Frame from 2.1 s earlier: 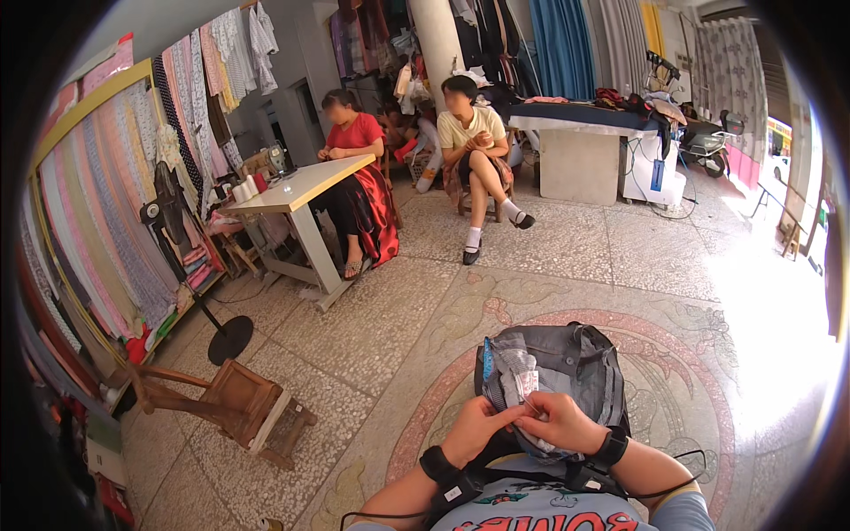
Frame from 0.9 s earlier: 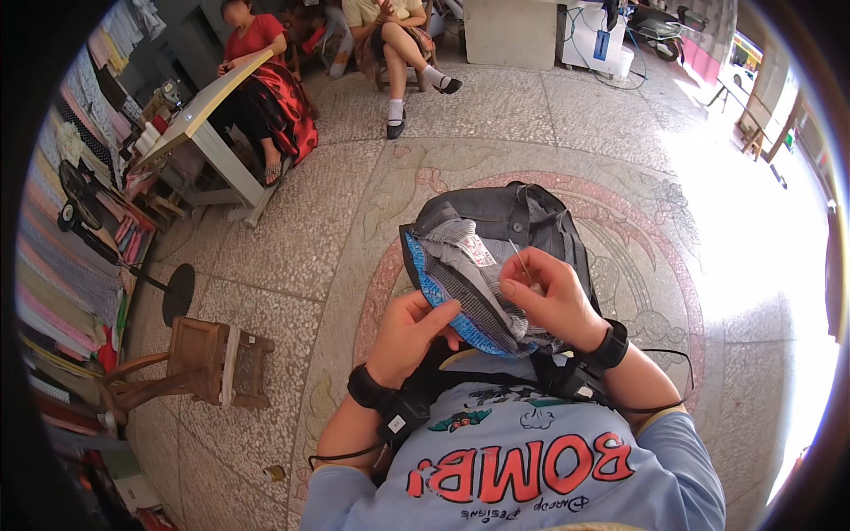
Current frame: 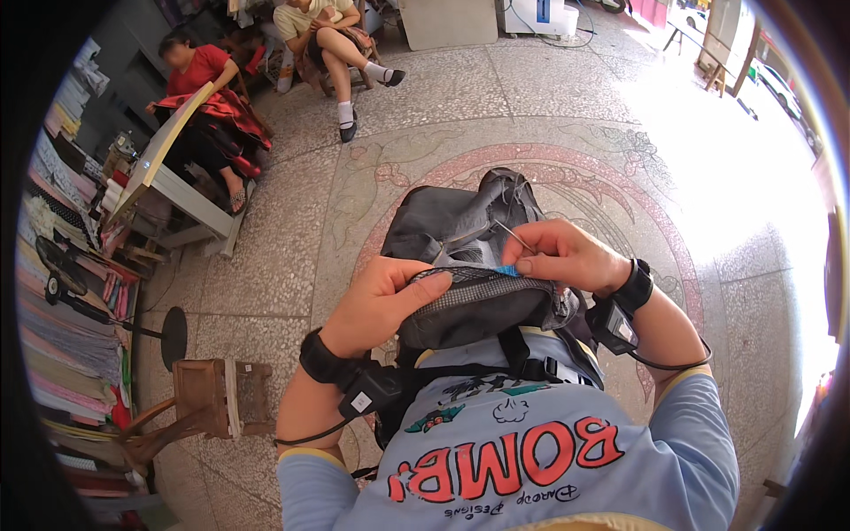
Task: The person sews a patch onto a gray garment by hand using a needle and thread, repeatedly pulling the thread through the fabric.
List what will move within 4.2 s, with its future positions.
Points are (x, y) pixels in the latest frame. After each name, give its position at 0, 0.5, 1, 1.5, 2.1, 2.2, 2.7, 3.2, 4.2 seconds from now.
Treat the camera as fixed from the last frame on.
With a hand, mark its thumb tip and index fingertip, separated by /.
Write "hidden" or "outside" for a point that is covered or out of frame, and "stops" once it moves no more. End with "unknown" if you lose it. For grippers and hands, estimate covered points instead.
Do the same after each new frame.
gray trousers: (475, 263) (473, 269) (473, 261) (482, 252) (501, 267) (504, 275) (517, 270) (499, 268) (496, 264)
metal needle tool: (515, 238) (503, 257) (511, 222) (528, 217) (578, 211) (579, 215) (548, 219) (527, 235) (534, 238)
left hand: (446, 283)/(453, 294) (432, 275)/(448, 279) (407, 277)/(413, 231) (414, 213)/(403, 217) (410, 244)/(409, 263) (418, 272)/(419, 275) (506, 308)/(501, 248) (493, 310)/(494, 266) (502, 320)/(498, 301)
right hand: (517, 268)/(505, 270) (498, 278)/(497, 287) (511, 234)/(506, 249) (530, 256)/(529, 227) (580, 243)/(565, 250) (580, 243)/(565, 249) (549, 244)/(534, 249) (536, 260)/(522, 265) (536, 263)/(523, 267)

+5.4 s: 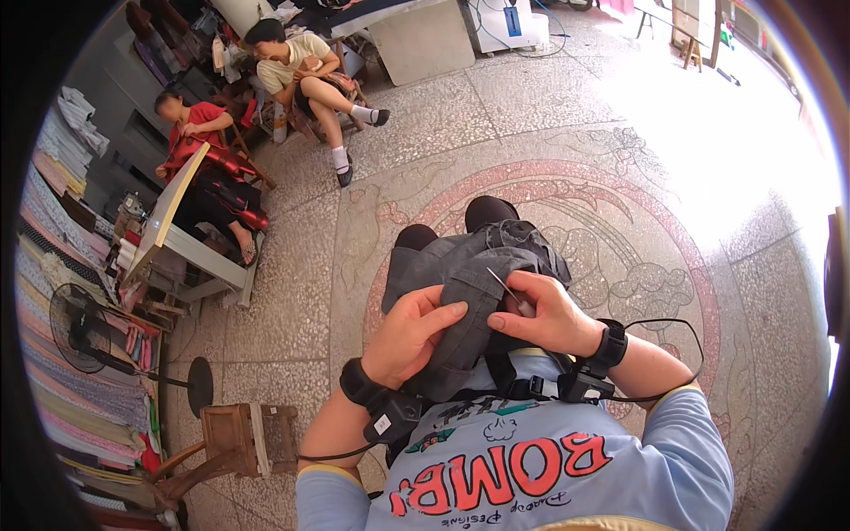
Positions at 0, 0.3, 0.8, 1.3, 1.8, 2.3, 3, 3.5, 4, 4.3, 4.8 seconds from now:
gray trousers: (471, 289) (471, 290) (472, 290) (473, 284) (469, 298) (477, 289) (473, 286) (474, 291) (456, 277) (464, 264) (486, 284)
metal needle tool: (502, 284) (500, 285) (504, 280) (501, 303) (511, 288) (491, 269) (499, 328) (493, 301) (513, 273) (505, 263) (528, 295)
left hand: (459, 304)/(477, 299) (464, 307)/(479, 299) (466, 308)/(473, 294) (461, 320)/(460, 293) (411, 341)/(418, 326) (480, 337)/(465, 280) (484, 355)/(490, 339) (451, 322)/(459, 292) (437, 303)/(425, 277) (424, 284)/(415, 259) (517, 322)/(507, 313)
right hand: (492, 316)/(497, 299) (487, 324)/(508, 314) (495, 319)/(509, 320) (502, 334)/(506, 328) (520, 328)/(507, 296) (505, 326)/(489, 286) (516, 336)/(501, 318) (502, 312)/(506, 302) (509, 299)/(518, 298) (494, 299)/(498, 300) (535, 322)/(543, 317)

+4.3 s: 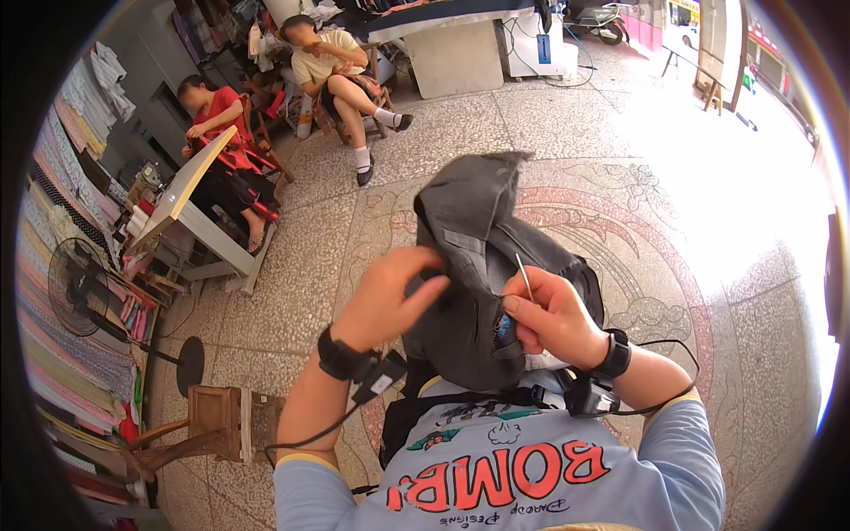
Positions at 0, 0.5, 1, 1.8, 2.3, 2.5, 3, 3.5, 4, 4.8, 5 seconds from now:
gray trousers: (485, 272) (500, 295) (527, 296) (526, 294) (527, 294) (519, 300) (519, 296) (521, 295) (516, 283) (490, 305) (489, 309)
metal needle tool: (523, 275) (538, 309) (582, 341) (577, 324) (575, 312) (574, 307) (572, 294) (588, 295) (504, 198) (558, 309) (554, 326)
left hand: (445, 287)/(439, 263) (525, 334)/(516, 324) (559, 321)/(547, 317) (563, 323)/(549, 320) (554, 335)/(543, 330) (536, 324)/(526, 321) (546, 324)/(534, 319) (559, 326)/(551, 310) (467, 222)/(466, 217) (534, 315)/(522, 311) (532, 317)/(519, 313)
right hand: (510, 307)/(512, 309) (542, 335)/(550, 332) (599, 346)/(582, 354) (586, 339)/(576, 350) (652, 302)/(648, 323) (700, 279)/(690, 304) (570, 323)/(579, 320) (578, 325)/(590, 323) (490, 233)/(501, 228) (571, 319)/(571, 318) (570, 334)/(562, 345)

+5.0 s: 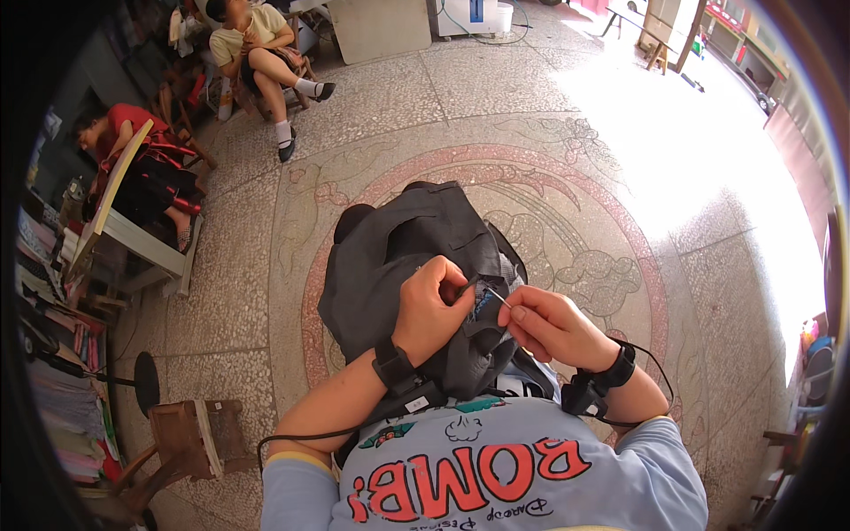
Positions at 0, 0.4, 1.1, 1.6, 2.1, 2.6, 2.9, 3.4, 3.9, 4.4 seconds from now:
gray trousers: (422, 285) (425, 284) (424, 283) (430, 285) (421, 285) (426, 286) (431, 287) (413, 295) (406, 307) (407, 311)
metal needle tool: (499, 297) (492, 296) (487, 283) (476, 272) (465, 262) (492, 256) (500, 242) (507, 225) (416, 281) (440, 257)
left hand: (472, 289)/(458, 285) (469, 288)/(456, 285) (472, 291)/(457, 288) (461, 295)/(446, 292) (457, 296)/(445, 292) (457, 297)/(440, 279) (475, 283)/(448, 231) (470, 260)/(471, 263) (372, 294)/(371, 263) (350, 280)/(360, 292)
right hand: (519, 306)/(510, 318) (508, 306)/(504, 319) (500, 295)/(496, 306) (683, 188)/(682, 213) (476, 289)/(481, 277) (486, 284)/(489, 276) (486, 273)/(490, 265) (493, 250)/(499, 248) (424, 306)/(422, 299) (437, 285)/(438, 285)

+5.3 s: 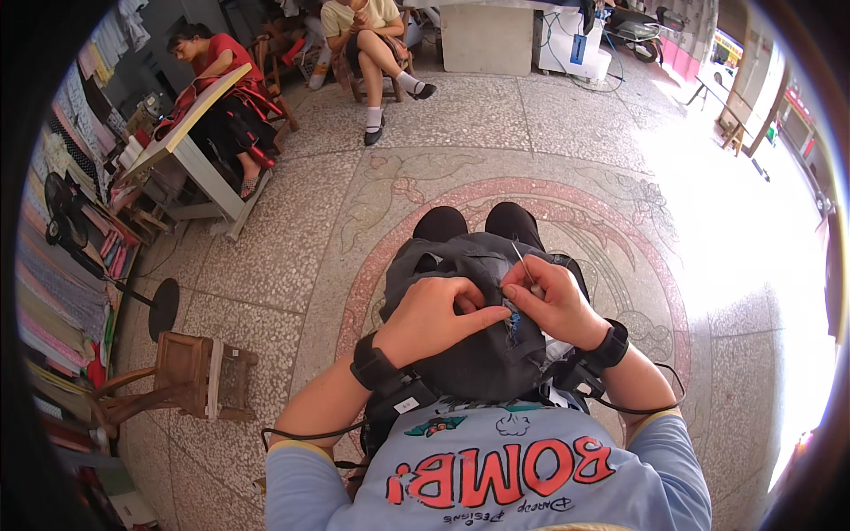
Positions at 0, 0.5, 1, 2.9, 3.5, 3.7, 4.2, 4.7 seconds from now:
gray trousers: (481, 319) (492, 313) (493, 317) (487, 306) (467, 316) (466, 322) (483, 325) (502, 328)
metal needle tool: (522, 262) (539, 248) (519, 305) (492, 302) (513, 288) (504, 283) (478, 267) (446, 249)
left hand: (496, 311)/(473, 304) (502, 303)/(486, 302) (506, 310)/(489, 306) (492, 310)/(485, 319) (363, 161)/(369, 191) (333, 206)/(340, 248) (496, 292)/(480, 313) (531, 368)/(559, 281)
right hand: (509, 295)/(513, 289) (538, 280)/(535, 274) (537, 318)/(528, 331) (498, 308)/(498, 320) (512, 294)/(519, 300) (510, 295)/(518, 301) (504, 285)/(510, 293) (459, 250)/(469, 266)

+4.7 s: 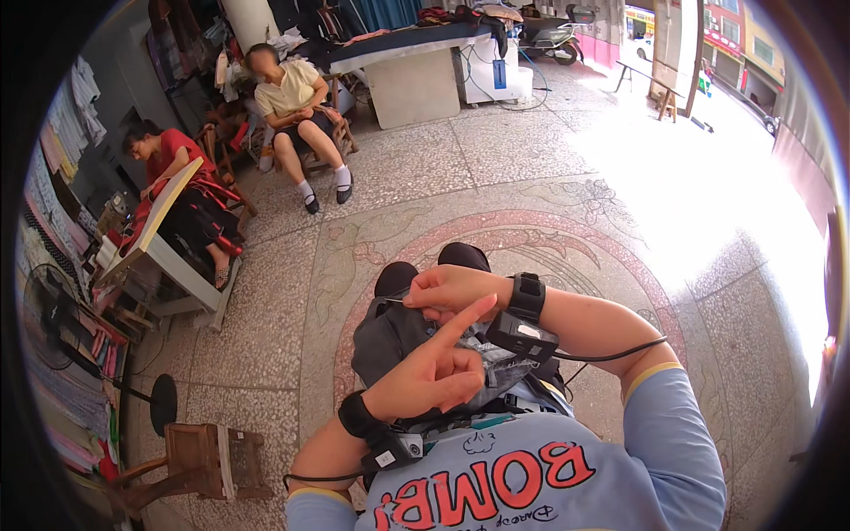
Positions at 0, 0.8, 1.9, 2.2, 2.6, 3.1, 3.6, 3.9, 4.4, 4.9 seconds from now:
metal needle tool: (394, 301) (447, 296) (461, 308) (463, 318) (473, 321) (470, 309) (465, 295) (486, 278) (490, 290) (491, 291)
left hand: (477, 378)/(486, 302) (455, 320)/(436, 303) (468, 336)/(450, 339) (476, 337)/(462, 335) (474, 341)/(463, 342) (433, 327)/(421, 331) (444, 335)/(429, 340) (424, 338)/(412, 338) (452, 333)/(435, 296) (406, 332)/(412, 307)
right hand: (404, 300)/(418, 312) (456, 301)/(467, 304) (469, 318)/(481, 315) (473, 326)/(484, 323) (481, 331)/(484, 318) (650, 207)/(637, 192) (457, 327)/(466, 309) (478, 291)/(480, 302) (480, 304)/(466, 310) (483, 312)/(477, 321)

